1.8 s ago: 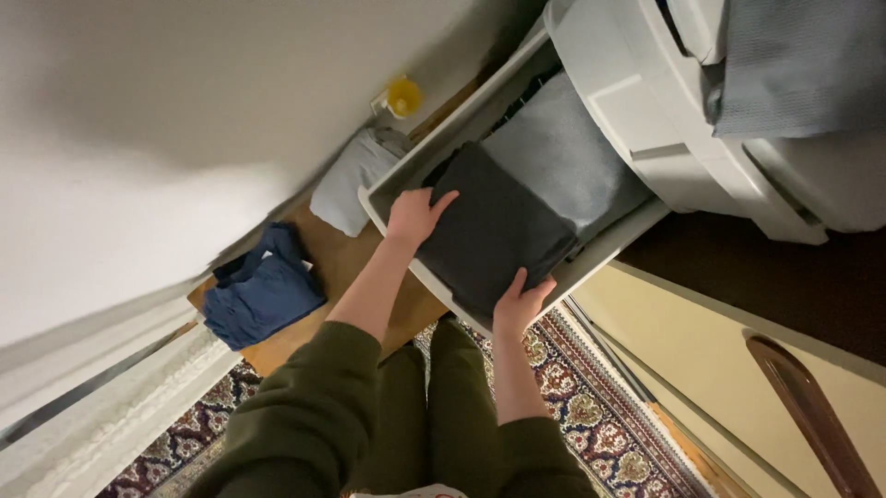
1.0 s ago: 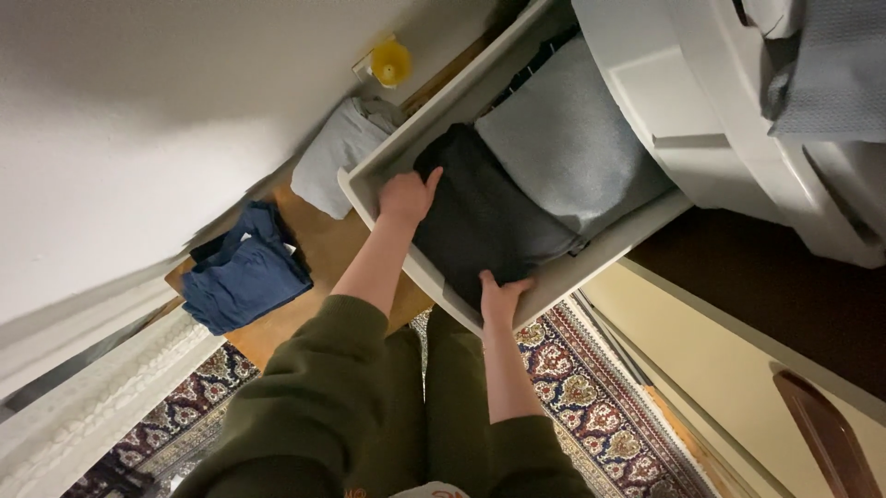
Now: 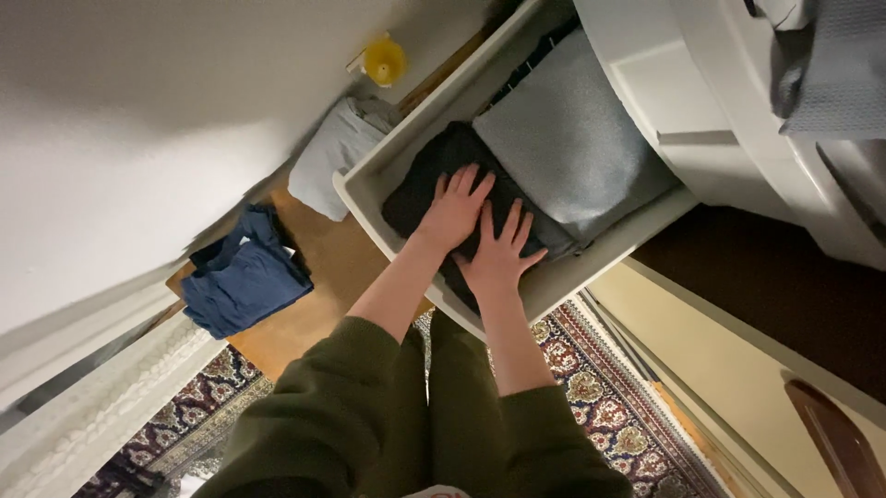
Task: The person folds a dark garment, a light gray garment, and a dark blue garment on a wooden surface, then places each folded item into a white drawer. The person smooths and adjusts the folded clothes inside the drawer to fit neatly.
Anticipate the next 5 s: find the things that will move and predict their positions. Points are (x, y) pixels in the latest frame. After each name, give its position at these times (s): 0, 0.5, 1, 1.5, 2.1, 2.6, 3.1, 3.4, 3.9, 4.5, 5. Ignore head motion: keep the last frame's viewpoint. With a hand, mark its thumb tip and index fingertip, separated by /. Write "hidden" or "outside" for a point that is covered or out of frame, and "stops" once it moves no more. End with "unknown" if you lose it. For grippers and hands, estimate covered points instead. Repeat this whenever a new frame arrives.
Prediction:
folded dark charcoal garment: (473, 219) (470, 228) (466, 225) (466, 225) (466, 225) (455, 218) (458, 212) (459, 210) (461, 209) (459, 200) (458, 194)
folded blue-gray garment: (570, 136) (570, 136) (566, 136) (566, 122) (565, 136) (555, 118) stops
left hand: (480, 198)/(493, 173) (487, 151)/(469, 132) (524, 125)/(469, 102) (529, 103)/(484, 95) (484, 76)/(477, 103) (462, 185)/(472, 160) (446, 169)/(441, 134) (397, 186)/(391, 182) (388, 222)/(380, 206) (395, 184)/(391, 163) (444, 114)/(421, 129)
right hand: (457, 255)/(485, 205) (527, 217)/(523, 209) (576, 214)/(564, 229) (587, 206)/(565, 214) (589, 226)/(576, 222) (456, 217)/(466, 191) (477, 221)/(514, 203) (452, 262)/(478, 246) (445, 285)/(443, 262) (451, 298)/(454, 284) (436, 262)/(485, 199)

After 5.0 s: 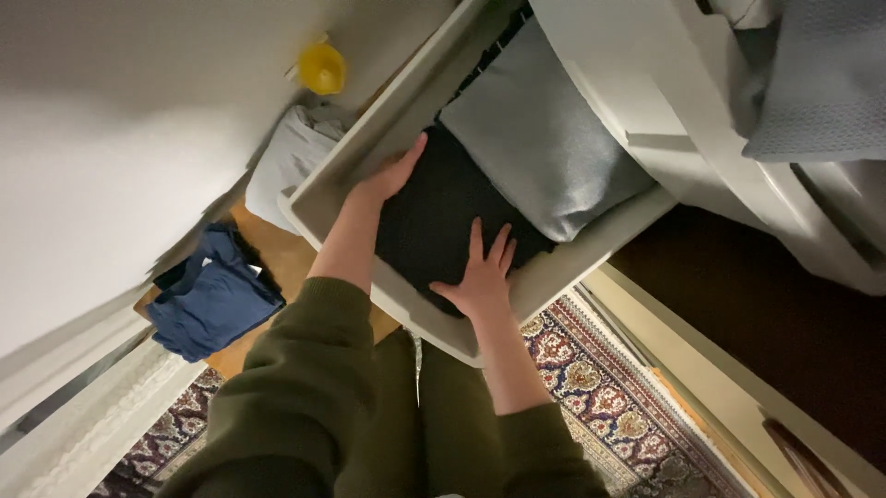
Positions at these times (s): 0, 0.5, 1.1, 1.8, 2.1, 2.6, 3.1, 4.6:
left hand: (430, 135)/(409, 148) (443, 147)/(428, 160) (428, 152)/(430, 154) (424, 157)/(422, 161) (406, 158)/(403, 157) (479, 190)/(469, 149) (443, 172)/(449, 146) (376, 204)/(378, 210)
right hand: (432, 286)/(479, 219) (453, 285)/(499, 220) (498, 220)/(542, 219) (524, 252)/(531, 240) (503, 270)/(522, 239) (465, 278)/(468, 217) (458, 228)/(481, 189) (453, 295)/(452, 282)

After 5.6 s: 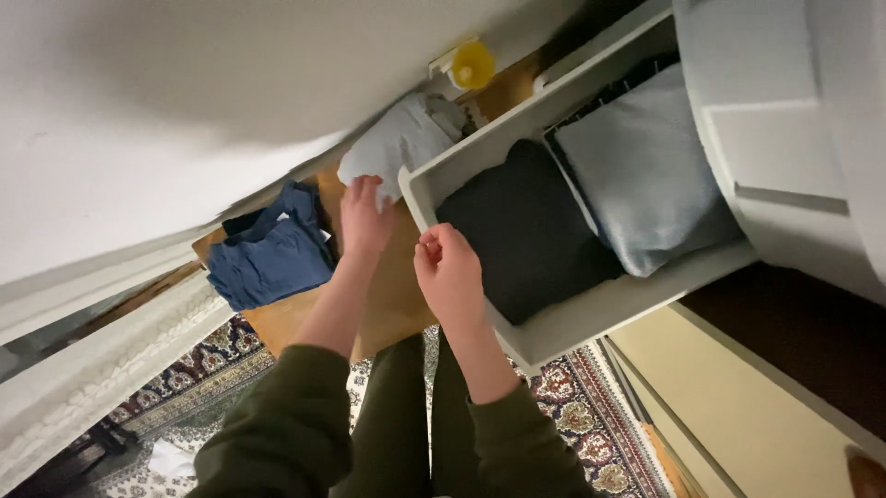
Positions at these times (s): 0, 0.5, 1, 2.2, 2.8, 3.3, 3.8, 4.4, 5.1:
light gray shorts: (396, 142) (400, 137) (379, 182) (283, 287) (287, 364) (294, 348) (311, 309) (288, 399) (283, 417)
left hand: (386, 200)/(381, 181) (386, 177)/(368, 138) (353, 214)/(344, 194) (252, 297)/(264, 283) (293, 375)/(299, 358) (225, 345)/(223, 316) (168, 332)/(150, 306) (124, 350)/(147, 336) (248, 351)/(228, 355)
right hand: (422, 249)/(426, 246) (369, 256)/(371, 256) (362, 252)/(377, 237) (236, 394)/(229, 393) (316, 381)/(281, 341) (316, 345)/(284, 320) (397, 274)/(399, 235) (319, 386)/(356, 267) (82, 423)/(157, 400)

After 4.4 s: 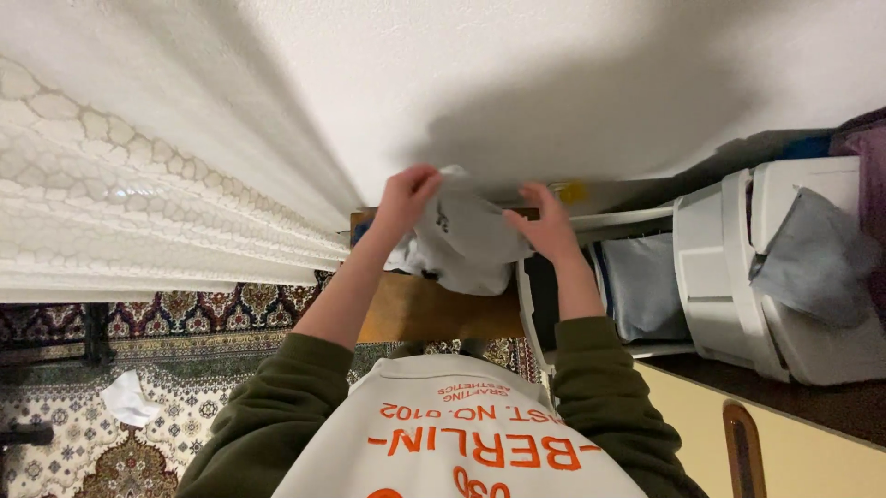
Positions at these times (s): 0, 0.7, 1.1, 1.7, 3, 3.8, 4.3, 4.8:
light gray shorts: (460, 235) (461, 237) (462, 240) (483, 211) (460, 233) (470, 232) (487, 207) (510, 181)
left hand: (441, 182)/(441, 184) (450, 213)/(435, 215) (444, 212)/(439, 207) (396, 206)/(396, 198) (471, 197)/(450, 194) (485, 206)/(464, 207) (462, 223)/(455, 208) (417, 198)/(417, 185)
right hand: (504, 214)/(521, 192) (488, 174)/(485, 185) (488, 177)/(482, 190) (605, 154)/(595, 161) (464, 186)/(466, 193) (487, 178)/(489, 168) (553, 141)/(554, 147) (622, 129)/(621, 135)

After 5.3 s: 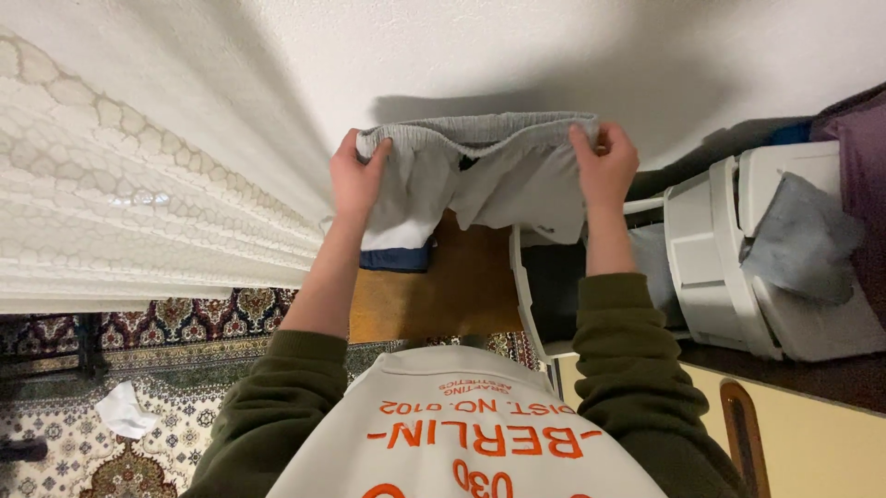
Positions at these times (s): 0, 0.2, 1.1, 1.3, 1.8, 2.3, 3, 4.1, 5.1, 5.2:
light gray shorts: (473, 166) (473, 167) (457, 193) (461, 200) (459, 208) (456, 223) (441, 211) (473, 202) (456, 218) (454, 212)
left hand: (386, 143)/(373, 146) (402, 135)/(389, 149) (463, 172)/(445, 168) (463, 175)/(447, 168) (455, 183)/(467, 139) (467, 187)/(467, 139) (477, 178)/(460, 150) (433, 202)/(447, 199) (412, 156)/(395, 171) (406, 157)/(393, 171)
right hand: (576, 129)/(588, 133) (547, 136)/(564, 142) (464, 167)/(480, 168) (463, 171)/(481, 175) (454, 180)/(478, 159) (467, 168)/(483, 158) (470, 194)/(476, 187) (538, 141)/(523, 161) (513, 189)/(537, 180) (507, 200)/(532, 179)

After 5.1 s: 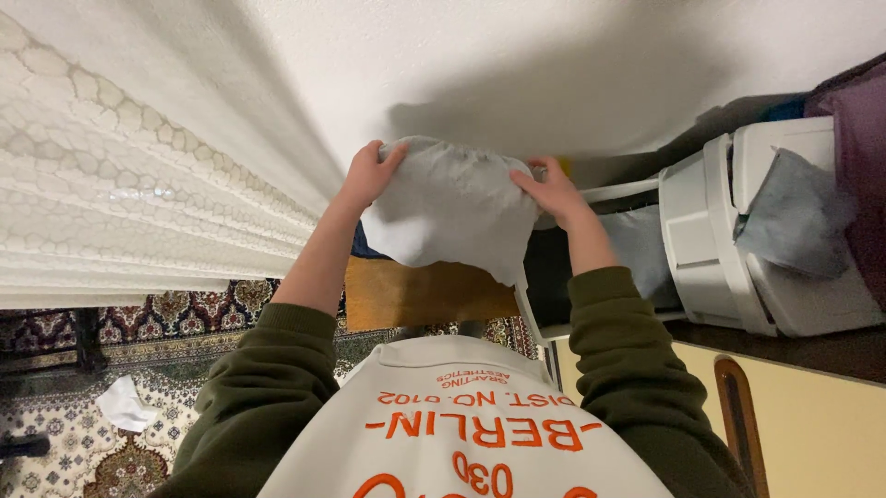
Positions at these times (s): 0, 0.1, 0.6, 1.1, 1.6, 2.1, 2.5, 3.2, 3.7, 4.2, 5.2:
light gray shorts: (450, 208) (447, 202) (442, 197) (443, 204) (449, 195) (453, 198) (460, 190) (447, 196) (448, 208) (457, 205) (459, 213)
left hand: (404, 145)/(388, 162) (397, 147)/(385, 162) (392, 156)/(384, 159) (395, 164)/(377, 154) (393, 189)/(409, 161) (384, 180)/(391, 167) (397, 176)/(390, 162) (389, 136)/(379, 148) (399, 185)/(393, 169) (406, 185)/(397, 171) (418, 188)/(408, 176)
right hand: (506, 176)/(530, 167) (499, 187)/(525, 165) (510, 169)/(520, 150) (521, 165)/(515, 159) (501, 223)/(503, 176) (513, 201)/(514, 177) (521, 180)/(536, 155) (509, 199)/(512, 178) (511, 188)/(514, 189) (518, 190)/(520, 186) (519, 185)/(521, 192)

